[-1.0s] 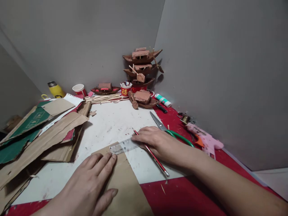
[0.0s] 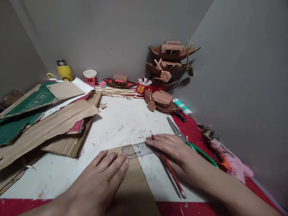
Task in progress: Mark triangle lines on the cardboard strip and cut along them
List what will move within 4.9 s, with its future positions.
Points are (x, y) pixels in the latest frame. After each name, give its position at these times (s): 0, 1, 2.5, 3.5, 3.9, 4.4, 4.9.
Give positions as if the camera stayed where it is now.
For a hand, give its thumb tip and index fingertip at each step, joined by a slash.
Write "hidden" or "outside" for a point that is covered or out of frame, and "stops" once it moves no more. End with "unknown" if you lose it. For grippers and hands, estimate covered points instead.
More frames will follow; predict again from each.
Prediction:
clear plastic ruler: (144, 148) (140, 153) (148, 152) stops
red pencil: (167, 164) (199, 163) (155, 143) (158, 145) (151, 144) (147, 145) (147, 146)
left hand: (119, 201)/(132, 164) (123, 203)/(131, 165) (124, 210)/(130, 163) stops
right hand: (161, 150)/(145, 143) (163, 144)/(151, 134) (140, 137)/(134, 132) (134, 145)/(128, 145) (129, 148)/(124, 151) (128, 147)/(123, 150) (127, 147)/(123, 150)

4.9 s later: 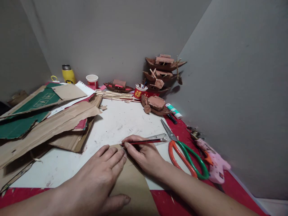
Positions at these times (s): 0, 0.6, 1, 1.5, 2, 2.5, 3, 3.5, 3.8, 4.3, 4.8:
clear plastic ruler: (145, 141) (145, 141) (145, 141) (145, 141) (145, 141) (141, 146) (125, 154) (126, 149) stops
red pencil: (144, 142) (142, 141) (141, 143) (141, 143) (157, 153) (154, 152) (146, 161) (148, 161) (151, 161) stops
left hand: (124, 199)/(129, 157) (124, 200)/(128, 158) (128, 201)/(128, 158) (130, 200)/(128, 158) (129, 200)/(127, 160) (124, 198)/(116, 167) (126, 194)/(118, 173) (125, 190)/(117, 166) (116, 177)/(119, 166) (116, 176)/(118, 165) (119, 179)/(121, 166)
right hand: (127, 143)/(123, 146) (125, 143)/(122, 150) (125, 145)/(122, 150) (125, 145)/(121, 149) (142, 139)/(132, 136) (153, 145)/(138, 141) (144, 156)/(129, 148) (140, 154)/(129, 146) (141, 151)/(132, 147) stops

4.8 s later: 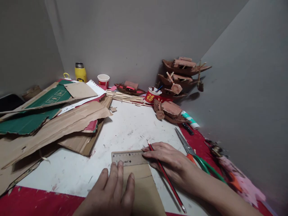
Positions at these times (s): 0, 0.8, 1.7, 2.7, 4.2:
red pencil: (166, 176) (165, 176) (191, 150) (144, 133) (143, 139)
left hand: (129, 192)/(131, 176) (127, 189)/(131, 175) (138, 213)/(130, 173) stops
right hand: (154, 161)/(142, 157) (154, 162)/(142, 158) (157, 146)/(146, 149) (125, 139)/(129, 147) (125, 147)/(126, 151)

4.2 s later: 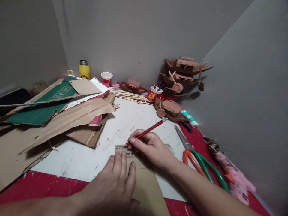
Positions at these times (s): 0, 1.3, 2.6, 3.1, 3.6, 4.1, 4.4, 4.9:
clear plastic ruler: (142, 151) (142, 151) (142, 141) (166, 152) (141, 149) (136, 141) (137, 139) (142, 140)
red pencil: (145, 132) (157, 123) (217, 158) (224, 186) (182, 159) (156, 143) (156, 142) (182, 152)
left hand: (139, 198)/(132, 164) (140, 200)/(133, 165) (125, 147)/(127, 151) (151, 179)/(135, 193) (127, 138)/(128, 140) (116, 141)/(122, 139) (117, 140)/(121, 137) (118, 141)/(124, 138)
right hand: (129, 139)/(129, 143) (140, 125)/(141, 132) (181, 140)/(173, 147) (174, 146)/(164, 148) (154, 144)/(159, 156) (140, 136)/(142, 140) (142, 133)/(140, 134) (158, 134)/(137, 137)

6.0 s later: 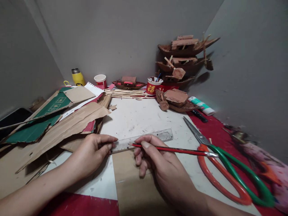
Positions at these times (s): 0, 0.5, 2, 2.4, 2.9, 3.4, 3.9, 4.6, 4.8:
clear plastic ruler: (142, 140) (141, 141) (137, 141) (138, 142) (136, 139) (163, 137) (160, 137) stops
red pencil: (173, 149) (165, 154) (156, 157) (155, 155) (216, 150) (239, 154) (226, 151) (222, 149) (219, 148)
left hand: (114, 145)/(120, 144) (113, 147)/(122, 144) (111, 147)/(121, 142) (111, 148)/(121, 141) (112, 146)/(118, 142) (136, 141)/(140, 139) stops
right hand: (140, 138)/(135, 145) (130, 151)/(130, 151) (129, 154)/(130, 163) (127, 153)/(129, 160) (160, 139)/(158, 144) (185, 138)/(177, 144) (174, 139)/(173, 146) (173, 138)/(172, 145) (171, 137)/(170, 144)

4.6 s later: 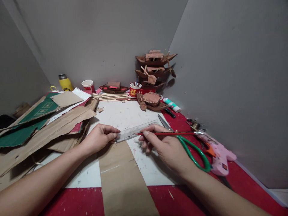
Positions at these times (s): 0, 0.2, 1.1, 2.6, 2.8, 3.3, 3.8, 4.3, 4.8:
red pencil: (171, 134) (170, 133) (167, 136) (142, 145) (141, 146) (141, 145) (141, 145) (141, 145) (143, 146)
right hand: (142, 130)/(143, 136) (141, 130)/(142, 136) (140, 130)/(138, 132) (124, 145)/(121, 148) (124, 145)/(121, 148) (125, 145)/(121, 150) (125, 145)/(122, 150) (125, 145)/(122, 150) (126, 146)/(125, 152)

